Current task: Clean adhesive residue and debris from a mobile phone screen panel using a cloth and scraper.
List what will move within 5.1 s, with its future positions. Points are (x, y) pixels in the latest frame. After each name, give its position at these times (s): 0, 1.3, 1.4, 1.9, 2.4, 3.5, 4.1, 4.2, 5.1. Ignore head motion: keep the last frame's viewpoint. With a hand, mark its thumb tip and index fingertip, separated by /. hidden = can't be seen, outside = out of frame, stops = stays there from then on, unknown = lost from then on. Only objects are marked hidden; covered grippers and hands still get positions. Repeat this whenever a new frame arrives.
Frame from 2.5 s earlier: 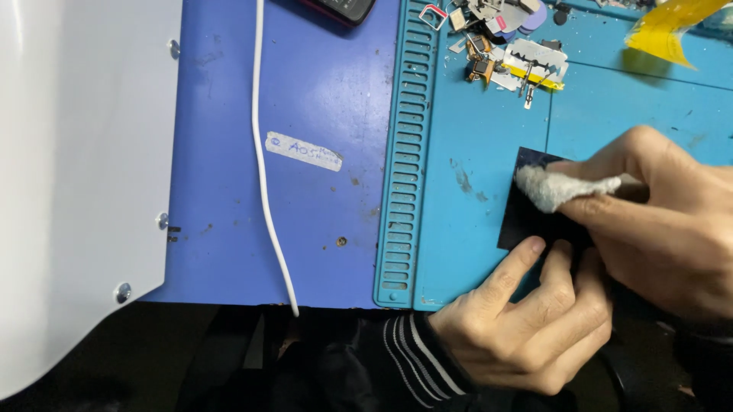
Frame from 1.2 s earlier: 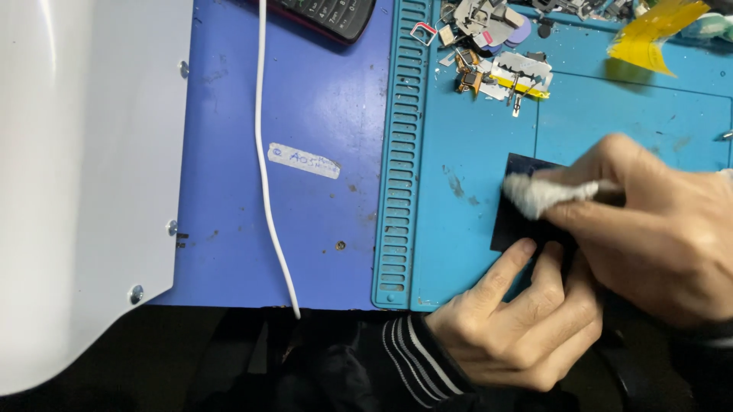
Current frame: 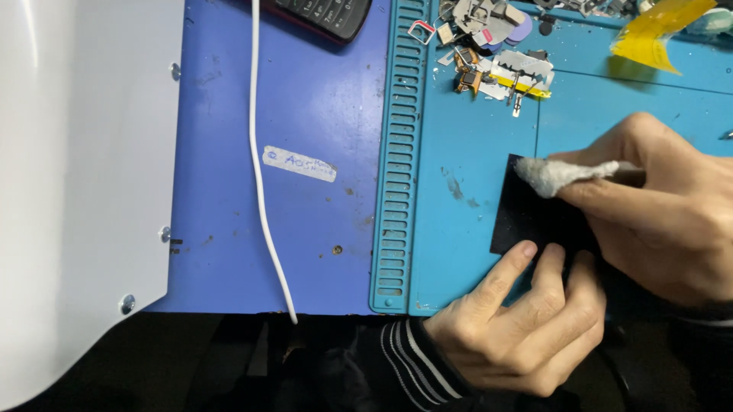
white cloth wrapped around a scraper: (557, 176) (551, 193) (546, 232) (543, 236) (549, 220) (556, 226) (542, 208) (557, 241) (574, 224)
left hand: (590, 298)/(593, 278) (590, 299)/(591, 282) (588, 298)/(592, 282) (584, 298)/(593, 282) (587, 307)/(588, 296) (585, 303)/(580, 292) (594, 312)/(588, 300) (600, 318)/(601, 313) (600, 300)/(611, 299)
right hand: (559, 189)/(551, 191) (566, 220)/(548, 213) (564, 234)/(541, 220) (555, 232)/(539, 223) (562, 219)/(543, 212) (554, 221)/(573, 217) (565, 206)/(543, 205) (593, 226)/(564, 217) (629, 253)/(565, 219)

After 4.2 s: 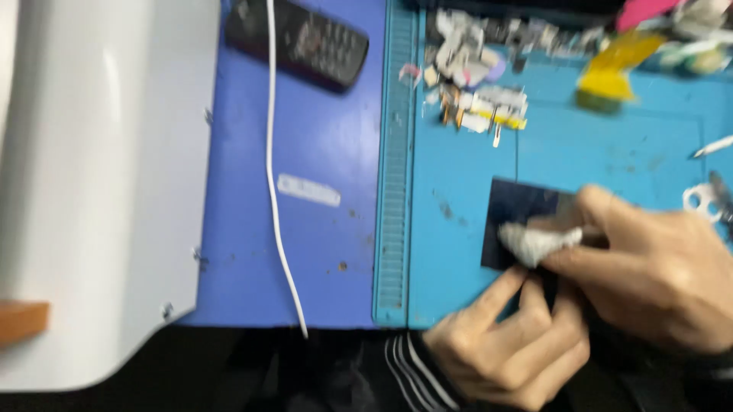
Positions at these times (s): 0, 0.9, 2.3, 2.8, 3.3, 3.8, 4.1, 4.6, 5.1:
white cloth wrapped around a scraper: (534, 244) (547, 227) (519, 210) (523, 207) (533, 204) (529, 210) (520, 219) (521, 217) (527, 219)
left hand: (574, 309)/(574, 305) (572, 292)/(579, 290) (544, 284)/(545, 274) (543, 285)/(546, 277) (546, 281)/(546, 274) (545, 280)/(545, 276) (543, 284)/(548, 277) stops
right hand: (564, 229)/(538, 222) (597, 252)/(538, 223) (555, 222)/(508, 203) (554, 214)/(514, 205) (542, 202)/(526, 200) (549, 209)/(532, 210) (545, 238)/(510, 218) (536, 226)/(515, 217) (535, 221)/(521, 216)

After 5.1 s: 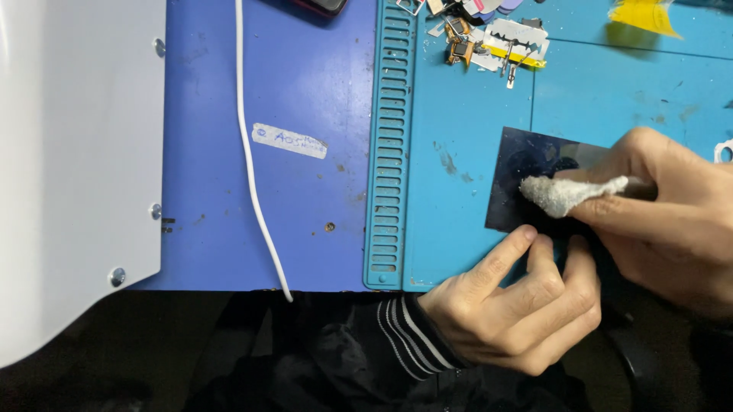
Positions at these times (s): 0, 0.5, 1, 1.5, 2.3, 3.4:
white cloth wrapped around a scraper: (561, 196) (555, 189) (571, 184) (562, 187) (579, 196) (572, 202)
right hand: (570, 197)/(555, 191) (557, 184)/(553, 193) (581, 193)/(576, 196) (570, 183)/(567, 192) (588, 198)/(587, 196) (605, 215)/(594, 209)

